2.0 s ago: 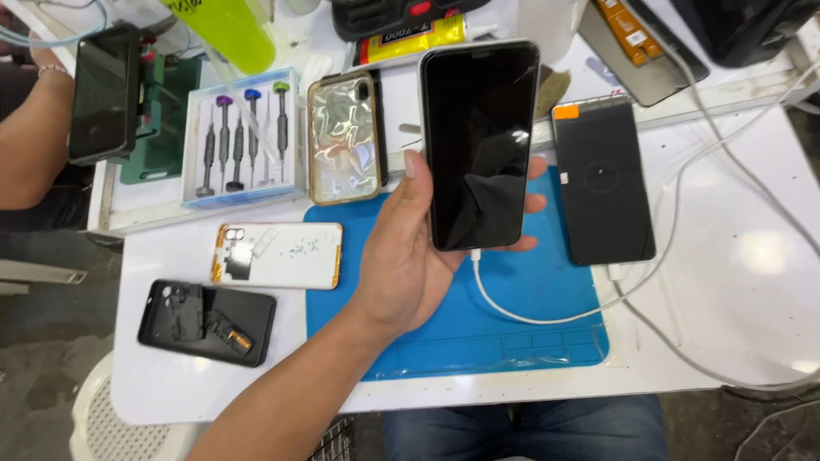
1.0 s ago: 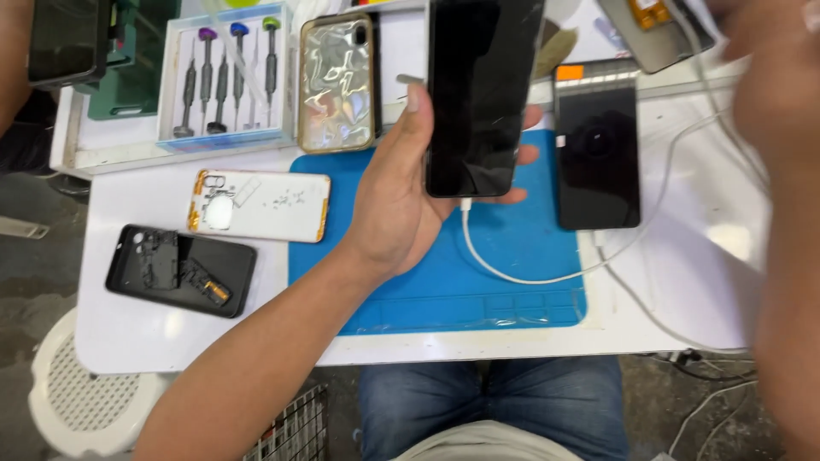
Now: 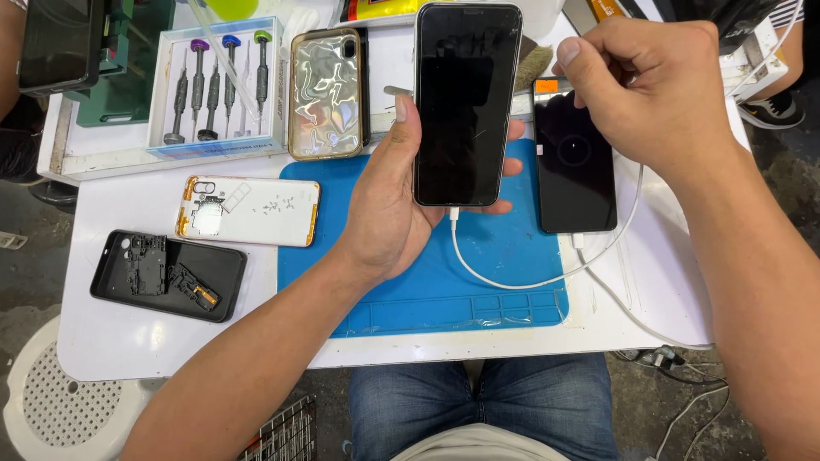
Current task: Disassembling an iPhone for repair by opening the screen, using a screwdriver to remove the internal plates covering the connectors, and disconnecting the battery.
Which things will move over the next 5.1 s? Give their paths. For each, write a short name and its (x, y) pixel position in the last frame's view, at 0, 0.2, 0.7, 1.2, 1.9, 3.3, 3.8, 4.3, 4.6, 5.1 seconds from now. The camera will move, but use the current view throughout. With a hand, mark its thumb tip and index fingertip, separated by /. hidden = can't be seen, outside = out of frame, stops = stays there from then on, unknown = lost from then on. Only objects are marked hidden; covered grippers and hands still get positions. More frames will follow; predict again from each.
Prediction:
black-screen iPhone: (464, 105) (466, 107) (470, 105) (470, 104) (471, 104) (421, 83) (424, 79) (438, 138) (450, 269) (397, 300)
white charging cable: (594, 259) (599, 256) (602, 255) (598, 256) (598, 254) (651, 168) (680, 228) outside (743, 214) (653, 205)
left hand: (408, 105)/(497, 96) (410, 107)/(499, 95) (408, 102)/(502, 93) (407, 101)/(505, 98) (408, 102)/(505, 94) (450, 124)/(416, 45) (454, 118)/(424, 50) (436, 155)/(408, 115) (424, 275)/(393, 230) (412, 324)/(396, 253)
right hand: (569, 41)/(576, 86) (570, 40)/(576, 83) (572, 39)/(575, 79) (572, 42)/(576, 82) (573, 44)/(577, 82) (486, 170)/(509, 189) (511, 251)/(530, 257) outside (680, 330)/(700, 269) (470, 254)/(467, 225)

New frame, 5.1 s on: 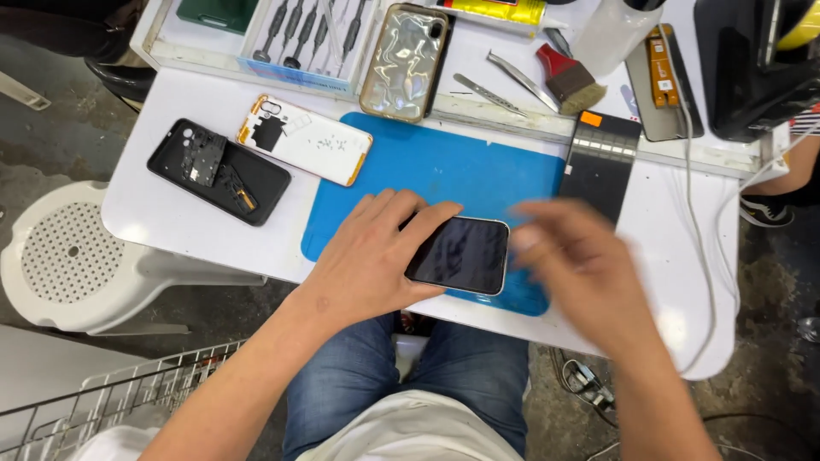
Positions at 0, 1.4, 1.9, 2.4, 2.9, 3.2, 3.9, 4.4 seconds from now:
black-screen iPhone: (438, 252) (422, 246) (423, 245) (417, 239) (421, 225) (423, 227) (424, 229) (414, 229)
gray precision screwdriver with black cap: hidden hidden hidden hidden (562, 251) (581, 248) (572, 247) (531, 246)
left hand: (441, 281)/(456, 208) (428, 285)/(418, 202) (429, 282)/(421, 203) (423, 280)/(427, 206) (415, 258)/(447, 198) (424, 258)/(452, 198) (423, 260)/(454, 199) (415, 262)/(441, 199)

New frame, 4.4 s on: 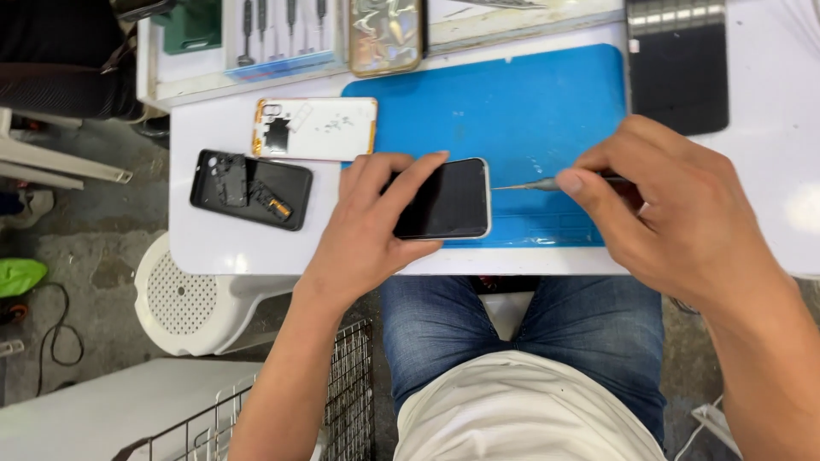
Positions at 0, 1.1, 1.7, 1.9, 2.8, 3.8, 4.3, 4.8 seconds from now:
gray precision screwdriver with black cap: (551, 184) (551, 188) (553, 183) (554, 182) (534, 170) outside (562, 168) (561, 185)
left hand: (437, 235)/(440, 157) (427, 234)/(430, 155) (428, 232)/(433, 155) (429, 232)/(432, 155) (432, 236)/(430, 152) (432, 237)/(418, 158) (437, 234)/(429, 152) (445, 226)/(443, 146)
right hand: (571, 179)/(579, 184) (557, 214)/(567, 173) (552, 208)/(548, 163) (559, 198)/(548, 166) (534, 189)/(521, 170) (392, 23)/outside (589, 163)/(575, 152) (583, 183)/(568, 175)

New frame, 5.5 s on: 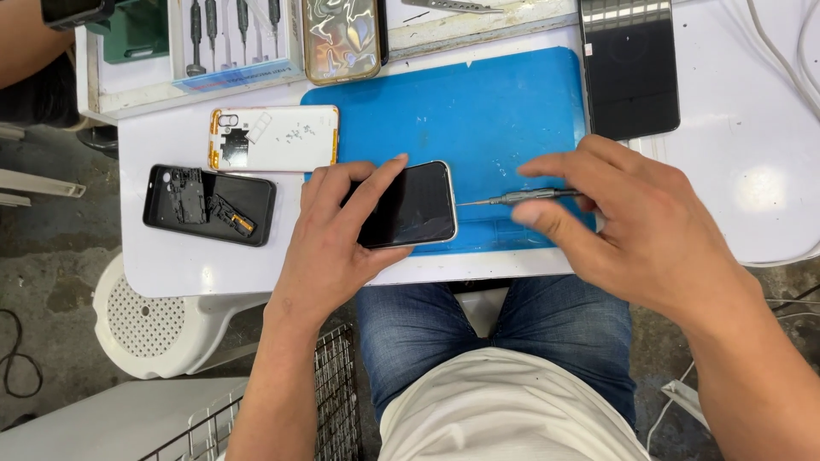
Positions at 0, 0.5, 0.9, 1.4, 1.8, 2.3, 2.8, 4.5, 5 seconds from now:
black-screen iPhone: (389, 206) (389, 209) (382, 210) (387, 205) (388, 202) (389, 205) (396, 204) (407, 214) (410, 209)
gray precision screwdriver with black cap: (525, 196) (505, 207) (499, 205) (500, 202) (515, 197) (514, 194) (517, 192) hidden hidden
left hand: (411, 241)/(400, 161) (408, 243)/(393, 167) (400, 243)/(383, 169) (403, 237)/(386, 165) (405, 237)/(388, 160) (403, 239)/(388, 159) (407, 239)/(391, 161) (430, 255)/(392, 179) (429, 258)/(390, 177)
right hand: (532, 205)/(545, 197) (524, 201)/(569, 219) (524, 206)/(549, 200) (529, 197)/(541, 194) (522, 211)/(546, 186) (524, 209)/(537, 174) (529, 210)/(537, 171) unknown

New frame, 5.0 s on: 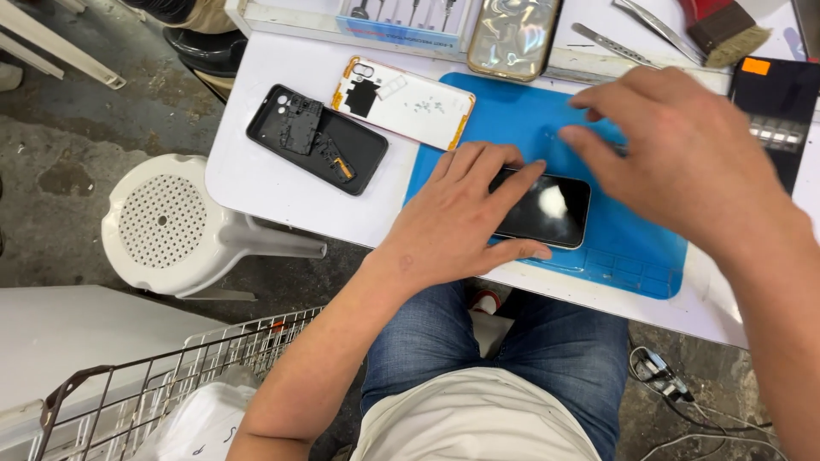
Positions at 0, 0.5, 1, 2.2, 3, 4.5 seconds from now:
black-screen iPhone: (523, 206) (494, 204) stops
black phone case holding small parts: (316, 140) (310, 139) (316, 164) (314, 189) (305, 172) (305, 172)
white phone back cover with orange tape: (404, 102) (389, 100) (395, 102) (331, 154) (321, 131) (307, 112)
left hand: (551, 255)/(539, 167) (274, 167)/(294, 83) (282, 199)/(291, 126) (287, 191)/(286, 115) (275, 167)/(274, 94) (286, 129)/(250, 34)
right hand: (573, 134)/(584, 102) (414, 150)/(427, 97) (419, 143)/(430, 79) (378, 200)/(358, 114) (377, 102)/(373, 105) (359, 120)/(366, 120)

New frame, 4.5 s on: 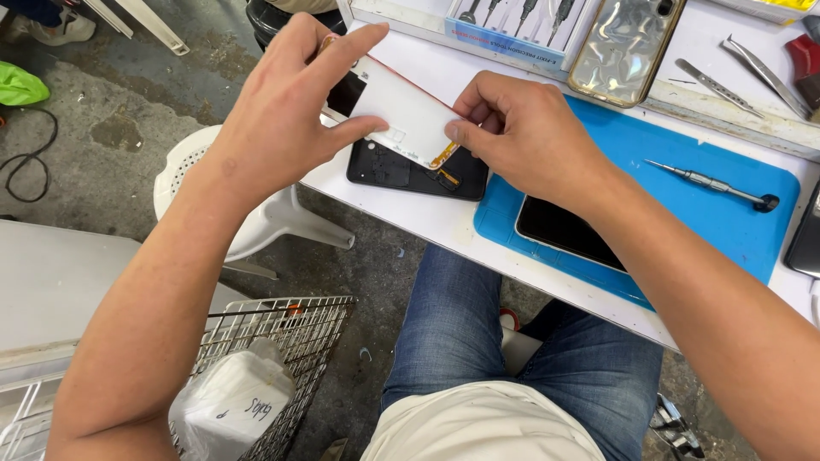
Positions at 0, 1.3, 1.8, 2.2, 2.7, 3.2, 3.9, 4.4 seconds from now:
black phone case holding small parts: (418, 174) (418, 174) (418, 174) (418, 174) (418, 174) (418, 174) (419, 180) (445, 143)
white phone back cover with orange tape: (397, 113) (395, 156) (400, 154) (389, 131) (415, 115) (417, 136) (419, 151) (443, 118)
left hand: (380, 127)/(377, 32) (375, 156)/(364, 134) (372, 155)/(365, 139) (374, 129)/(337, 101) (398, 114)/(373, 71) (395, 138)/(396, 91) (398, 191)/(412, 113) (418, 153)/(430, 77)
right hand: (452, 129)/(459, 130) (459, 148)/(459, 146) (467, 152)/(466, 147) (454, 143)/(447, 107) (467, 133)/(460, 78) (467, 106)/(460, 115) (443, 199)/(443, 113) (637, 158)/(637, 98)

